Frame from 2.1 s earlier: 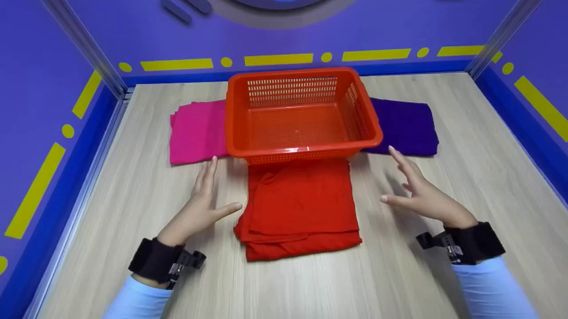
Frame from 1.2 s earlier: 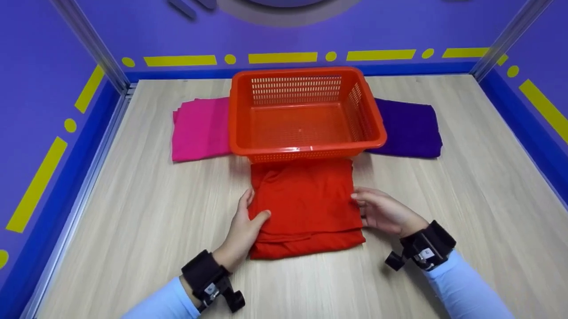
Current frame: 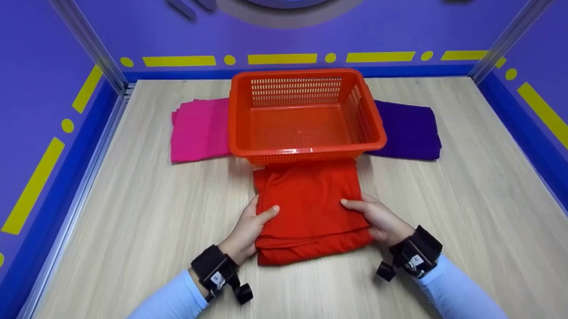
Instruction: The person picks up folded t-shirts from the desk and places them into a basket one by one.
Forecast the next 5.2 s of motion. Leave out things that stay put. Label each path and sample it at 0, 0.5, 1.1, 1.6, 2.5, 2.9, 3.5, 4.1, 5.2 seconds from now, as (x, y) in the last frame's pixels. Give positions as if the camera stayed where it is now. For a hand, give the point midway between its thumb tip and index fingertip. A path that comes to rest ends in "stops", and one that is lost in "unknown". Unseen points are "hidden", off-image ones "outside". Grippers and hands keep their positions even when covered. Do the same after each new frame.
red folded t-shirt: (311, 211) (317, 210) (321, 176) (319, 120) (303, 106) (301, 111) (301, 113) (301, 120) (301, 121)
left hand: (275, 201) (281, 198) (278, 159) (274, 108) (270, 96) (271, 106) (264, 117) (273, 132) (278, 140)
right hand: (341, 201) (355, 198) (367, 163) (360, 110) (338, 96) (334, 108) stops

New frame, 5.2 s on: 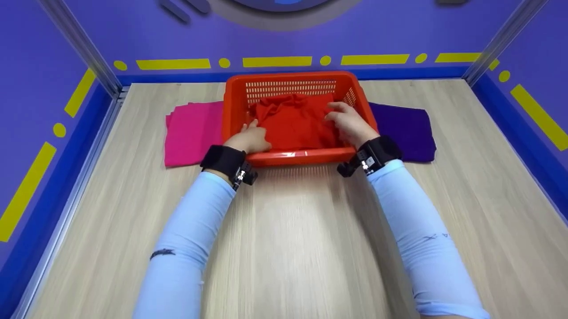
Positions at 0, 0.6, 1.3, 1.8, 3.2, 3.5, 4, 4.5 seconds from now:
pink folded t-shirt: (196, 133) (196, 133) (196, 133) (196, 133) (191, 177) (193, 194) (209, 216) (240, 215)
left hand: (272, 143) (256, 107) (218, 117) (227, 137) (223, 187) (226, 206) (242, 230) (275, 230)
right hand: (330, 114) (355, 95) (367, 108) stops

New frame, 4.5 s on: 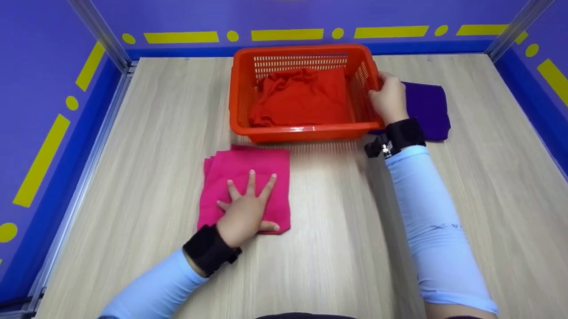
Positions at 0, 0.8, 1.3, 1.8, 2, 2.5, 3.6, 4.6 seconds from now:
pink folded t-shirt: (247, 190) (289, 184) (295, 184) (302, 183) (302, 184) (302, 184) (298, 184) (303, 186)
left hand: (281, 205) (326, 198) unknown
right hand: (376, 85) (377, 85) (376, 86) (376, 85) (375, 85) (382, 106) (338, 176) (325, 189)

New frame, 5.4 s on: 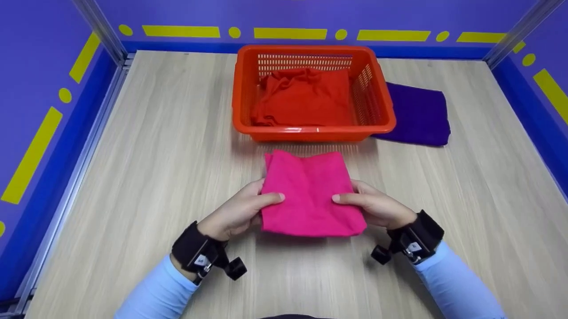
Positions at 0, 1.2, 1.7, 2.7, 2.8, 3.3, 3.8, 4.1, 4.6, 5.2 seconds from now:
pink folded t-shirt: (310, 194) (313, 119) (305, 82) (304, 94) (304, 94) (301, 97) stops
left hand: (290, 196) (283, 118) (273, 88) (278, 99) (279, 101) (275, 110) (275, 116) (276, 114) (270, 89) (242, 94)
right hand: (332, 199) (347, 130) (335, 90) (330, 98) (328, 98) (333, 98) (333, 103) (334, 104) (333, 104) (345, 86)

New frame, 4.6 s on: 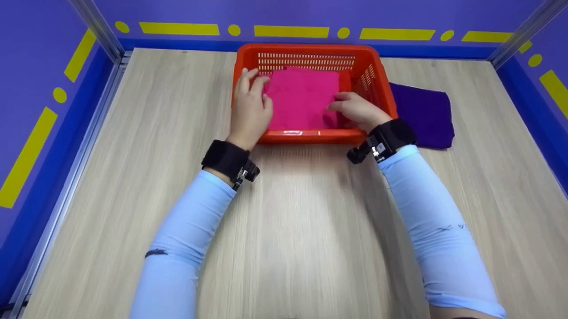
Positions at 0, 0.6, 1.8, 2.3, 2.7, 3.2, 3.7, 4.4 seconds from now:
dark purple folded t-shirt: (421, 115) (421, 115) (419, 116) (427, 130) (429, 145) (428, 162) (419, 181) (392, 189)
left hand: (270, 90) (242, 94) stops
right hand: (334, 106) (347, 87) (390, 112) (402, 127) (400, 143) (398, 161) (390, 183) (364, 195)

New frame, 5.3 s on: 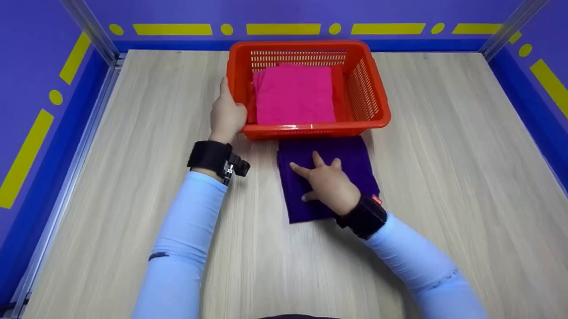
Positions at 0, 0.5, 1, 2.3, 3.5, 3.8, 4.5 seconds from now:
dark purple folded t-shirt: (328, 177) (317, 177) (316, 177) (311, 178) stops
left hand: (234, 93) (233, 93) (235, 92) (238, 103) (278, 173) (290, 173) (290, 176)
right hand: (300, 186) (289, 184) (289, 185) (286, 185) (348, 169) (337, 172) (331, 170)

